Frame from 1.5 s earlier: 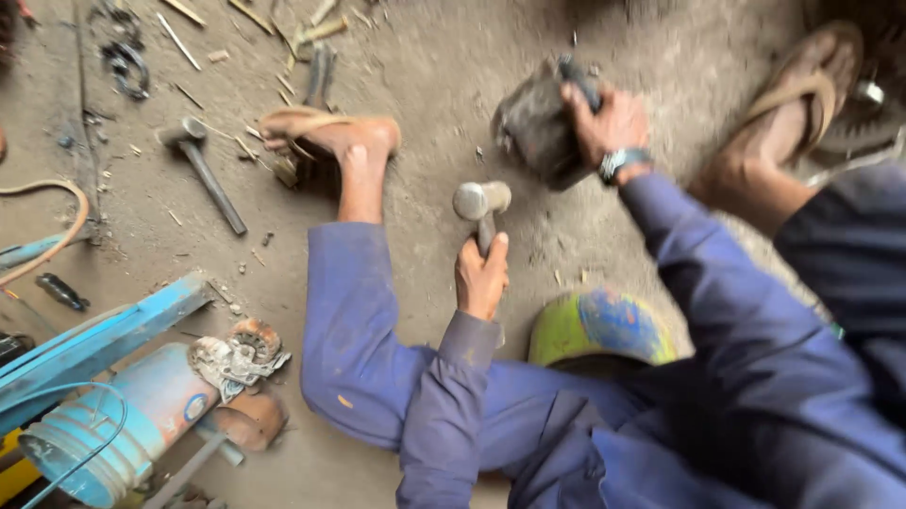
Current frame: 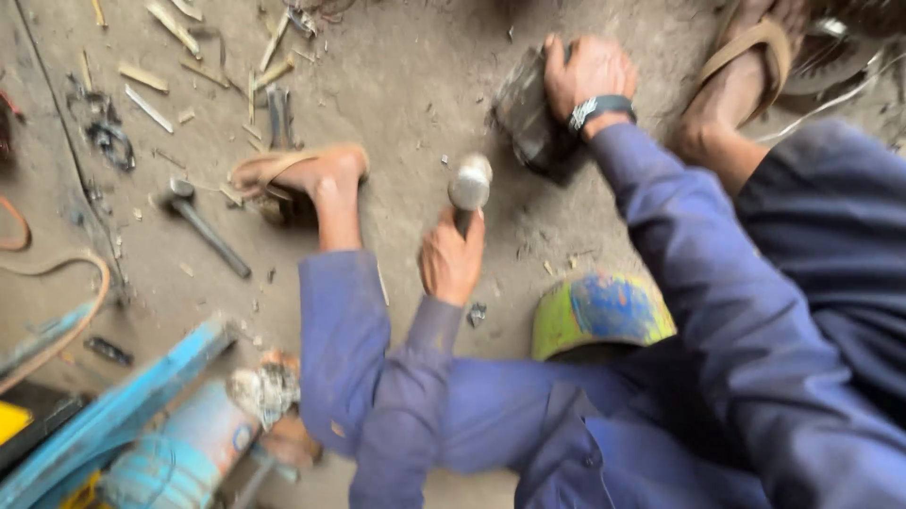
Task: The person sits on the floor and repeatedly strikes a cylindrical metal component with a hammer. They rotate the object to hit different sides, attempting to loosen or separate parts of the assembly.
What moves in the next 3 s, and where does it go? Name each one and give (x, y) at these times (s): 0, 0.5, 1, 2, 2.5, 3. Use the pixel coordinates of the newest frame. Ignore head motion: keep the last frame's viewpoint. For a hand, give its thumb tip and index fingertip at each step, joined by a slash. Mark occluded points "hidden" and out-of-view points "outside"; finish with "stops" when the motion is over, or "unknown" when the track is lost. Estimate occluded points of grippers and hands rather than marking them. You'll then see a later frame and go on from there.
silver-headed hammer: (467, 198) (491, 195) (444, 270) (447, 223) (398, 307) (382, 246)
dark cylindrical metal component: (541, 113) (538, 114) (542, 116) (543, 119) (530, 119) (521, 118)
left hand: (486, 214)/(466, 217) (510, 210)/(487, 202) (495, 230)/(476, 210) (466, 235)/(456, 241) (487, 252)/(465, 221) (431, 279)/(431, 278)
right hand: (550, 40)/(570, 59) (553, 40)/(574, 56) (561, 38)/(588, 60) (546, 42)/(575, 68) (526, 66)/(564, 72) (495, 68)/(487, 71)

